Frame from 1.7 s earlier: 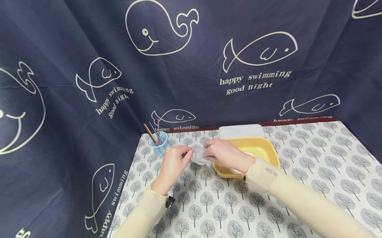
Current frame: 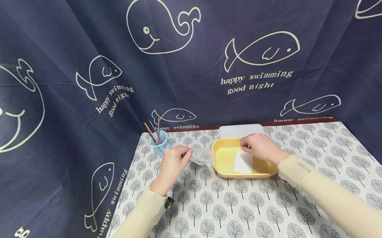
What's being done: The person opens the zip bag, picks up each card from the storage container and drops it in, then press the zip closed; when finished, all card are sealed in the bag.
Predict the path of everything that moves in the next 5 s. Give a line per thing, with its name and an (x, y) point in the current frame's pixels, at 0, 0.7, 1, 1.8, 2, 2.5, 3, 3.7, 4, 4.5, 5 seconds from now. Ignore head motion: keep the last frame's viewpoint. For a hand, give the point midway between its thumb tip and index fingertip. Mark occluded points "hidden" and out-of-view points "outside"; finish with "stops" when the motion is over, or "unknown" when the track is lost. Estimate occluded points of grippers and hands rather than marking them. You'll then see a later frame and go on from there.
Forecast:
white card: (244, 162) (241, 161) (242, 161) (243, 160) (244, 159) (236, 145) (214, 144) (204, 154) (201, 155) stops
right hand: (248, 150) (250, 165) (250, 163) (253, 155) (253, 153) (246, 142) (230, 142) (213, 154) (210, 156) (208, 160) (208, 160)

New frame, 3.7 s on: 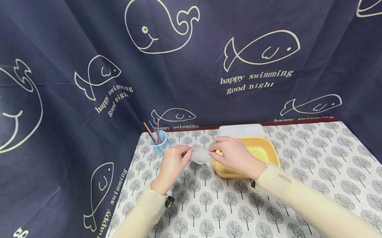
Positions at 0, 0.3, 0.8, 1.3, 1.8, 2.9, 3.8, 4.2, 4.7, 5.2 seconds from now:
clear plastic zip bag: (201, 157) (200, 157) (199, 157) (199, 157) (200, 157) (194, 154) (193, 160) (194, 162) (194, 166) (194, 167)
left hand: (196, 150) (196, 150) (197, 150) (197, 150) (196, 150) (187, 148) (188, 149) (191, 152) (195, 153) (195, 154)
right hand: (212, 154) (209, 157) (207, 160) (207, 160) (211, 158) (210, 149) (203, 152) (203, 153) (197, 154) (196, 154)

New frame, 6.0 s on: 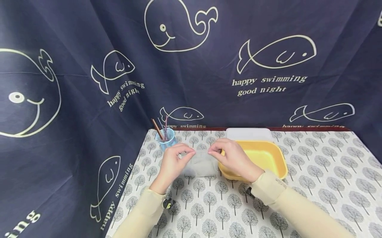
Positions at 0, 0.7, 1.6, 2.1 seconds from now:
clear plastic zip bag: (202, 165) (200, 163) (200, 175) (198, 178)
white card: hidden hidden (205, 177) (204, 187)
left hand: (198, 153) (194, 152) (190, 166) (189, 159)
right hand: (212, 153) (215, 154) (217, 167) (214, 161)

